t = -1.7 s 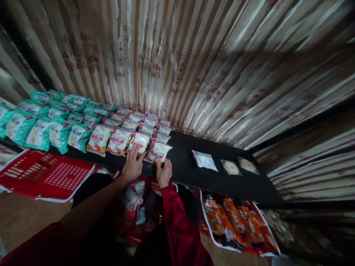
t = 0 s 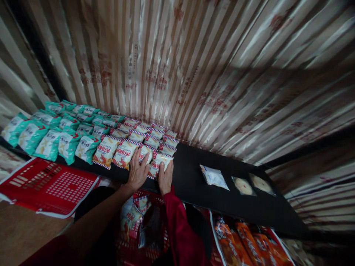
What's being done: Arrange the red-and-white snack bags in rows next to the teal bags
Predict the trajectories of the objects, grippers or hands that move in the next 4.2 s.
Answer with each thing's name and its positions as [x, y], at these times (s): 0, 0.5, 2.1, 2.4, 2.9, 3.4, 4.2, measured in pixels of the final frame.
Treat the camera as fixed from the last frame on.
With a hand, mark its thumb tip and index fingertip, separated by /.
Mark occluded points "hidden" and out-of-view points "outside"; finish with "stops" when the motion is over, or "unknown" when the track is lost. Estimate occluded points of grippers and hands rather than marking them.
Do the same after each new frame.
left hand: [148, 165]/[149, 154] [148, 165]/[149, 154] [155, 172]/[158, 160] [156, 172]/[158, 161] [156, 172]/[159, 162] [157, 174]/[160, 162] [148, 188]/[152, 175]

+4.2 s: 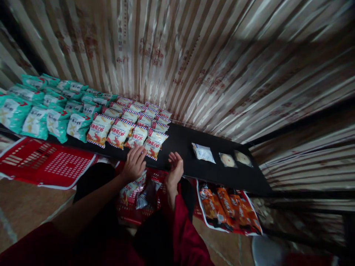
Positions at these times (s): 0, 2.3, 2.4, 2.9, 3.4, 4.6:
red-and-white snack bag: [135, 185] [140, 187] [141, 188] [141, 187] [143, 193] [159, 189]
left hand: [144, 162]/[147, 151] [134, 184]/[136, 186] [134, 182]/[136, 184] [135, 174]/[137, 175] [138, 171]/[140, 172] [154, 182]/[153, 182]

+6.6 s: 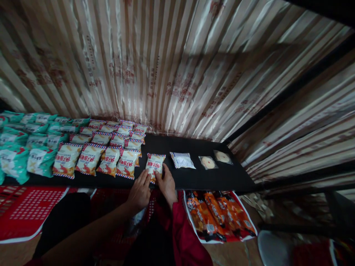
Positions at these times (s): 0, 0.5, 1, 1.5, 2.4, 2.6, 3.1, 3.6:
red-and-white snack bag: [155, 166] [155, 165] [156, 154] [157, 143] [154, 136] stops
left hand: [146, 189]/[151, 175] [148, 187]/[151, 173] [151, 178]/[153, 164] [153, 160]/[154, 150] [154, 148]/[154, 144] [154, 149]/[154, 144] [154, 152]/[154, 149] [153, 166]/[154, 166]
right hand: [158, 172]/[163, 165] [159, 171]/[161, 171] [160, 160]/[161, 159] [161, 148]/[163, 148] unknown

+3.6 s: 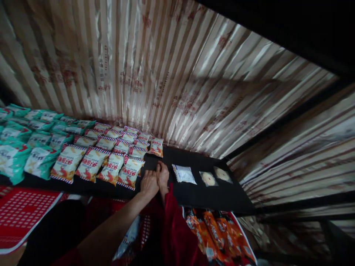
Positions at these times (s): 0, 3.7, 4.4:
red-and-white snack bag: hidden [116, 233] [111, 241]
left hand: [155, 178]/[156, 178] [103, 240]/[103, 230] [109, 244]/[107, 239]
right hand: [160, 166]/[158, 162] [126, 215]/[123, 225] [120, 219]/[116, 223]

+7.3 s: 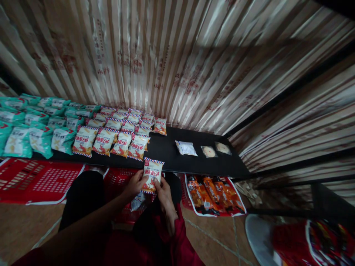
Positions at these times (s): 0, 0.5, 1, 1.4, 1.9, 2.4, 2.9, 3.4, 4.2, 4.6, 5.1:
red-and-white snack bag: [152, 175] [153, 168] [156, 164] [158, 159] [158, 155] [161, 149] [162, 144] [162, 141] [162, 133] stops
left hand: [148, 175]/[148, 173] [150, 171]/[148, 167] [153, 167]/[151, 164] [152, 165]/[152, 160] [152, 162]/[152, 155] [156, 164]/[156, 152] [159, 163]/[160, 151] [160, 159]/[159, 148] [160, 150]/[160, 141] [159, 149]/[159, 140] [156, 149]/[163, 142]
right hand: [155, 179]/[153, 176] [156, 174]/[155, 171] [160, 169]/[159, 168] [161, 164]/[161, 162] [163, 160]/[163, 158] [164, 153]/[164, 153] [164, 149]/[164, 150] [165, 145]/[165, 145] [164, 137]/[165, 136] [164, 137]/[164, 136] [165, 132]/[167, 129]

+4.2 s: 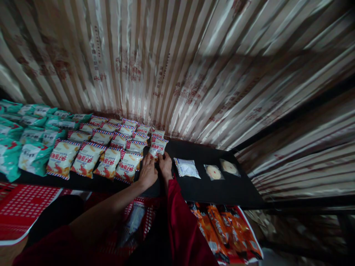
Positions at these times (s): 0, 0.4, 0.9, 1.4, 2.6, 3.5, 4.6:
left hand: [154, 170]/[154, 158] [153, 169]/[154, 157] [147, 174]/[156, 165] [96, 142]/[96, 133] [97, 148]/[97, 137] [102, 152]/[100, 139] [93, 136]/[93, 126]
right hand: [160, 154]/[161, 152] [160, 153]/[160, 152] [160, 150]/[164, 145] [112, 139]/[115, 133] [110, 145]/[116, 136] [108, 150]/[116, 139] [97, 136]/[106, 126]

